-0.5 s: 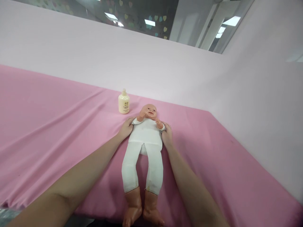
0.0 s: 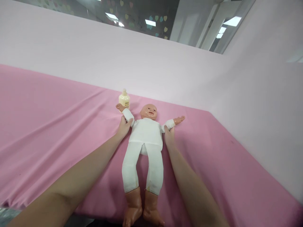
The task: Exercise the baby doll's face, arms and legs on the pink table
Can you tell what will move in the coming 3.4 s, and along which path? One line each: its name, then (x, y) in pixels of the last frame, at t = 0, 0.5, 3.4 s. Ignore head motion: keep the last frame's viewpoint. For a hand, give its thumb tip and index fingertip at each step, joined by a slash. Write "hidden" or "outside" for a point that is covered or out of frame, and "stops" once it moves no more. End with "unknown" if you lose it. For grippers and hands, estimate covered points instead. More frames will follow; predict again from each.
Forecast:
left hand: (132, 118)/(128, 115) (132, 118)/(127, 114) (133, 124)/(138, 116)
right hand: (165, 126)/(168, 121) (168, 123)/(169, 120) (162, 129)/(160, 122)

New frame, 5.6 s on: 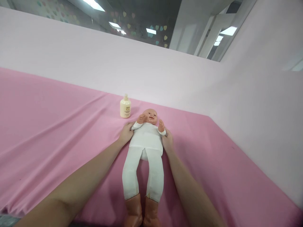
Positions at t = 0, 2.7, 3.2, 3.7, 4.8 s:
left hand: (132, 130)/(138, 121) (128, 122)/(125, 115) (135, 125)/(135, 120) (133, 125)/(134, 121) (134, 129)/(135, 120)

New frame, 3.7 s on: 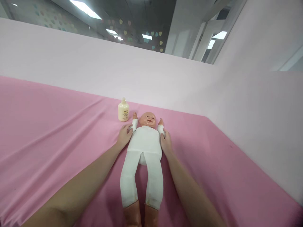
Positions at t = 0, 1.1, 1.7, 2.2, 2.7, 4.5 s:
left hand: (132, 128)/(132, 125) (133, 132)/(133, 124) (135, 129)/(134, 130) (135, 130)/(132, 132) (136, 131)/(135, 129) (133, 130)/(134, 123)

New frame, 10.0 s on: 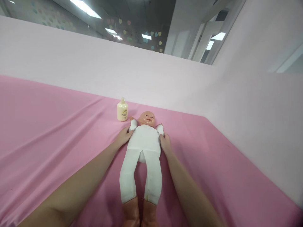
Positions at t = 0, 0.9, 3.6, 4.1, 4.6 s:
left hand: (134, 129)/(134, 127) (134, 130)/(136, 126) (130, 131)/(128, 129) (133, 129)/(132, 124) (134, 128)/(133, 124)

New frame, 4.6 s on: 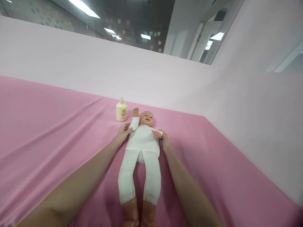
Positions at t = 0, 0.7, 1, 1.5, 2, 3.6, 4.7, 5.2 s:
left hand: (133, 128)/(132, 124) (133, 127)/(132, 124) (133, 127)/(132, 125) (131, 128)/(129, 125) (131, 128)/(130, 125) (132, 130)/(132, 124) (131, 131)/(129, 127) (131, 130)/(126, 130)
right hand: (160, 131)/(158, 131) (160, 131)/(159, 132) (160, 131)/(159, 132) (159, 132)/(164, 128) (159, 133)/(163, 126) (160, 134)/(161, 127) (161, 134)/(161, 131) unknown

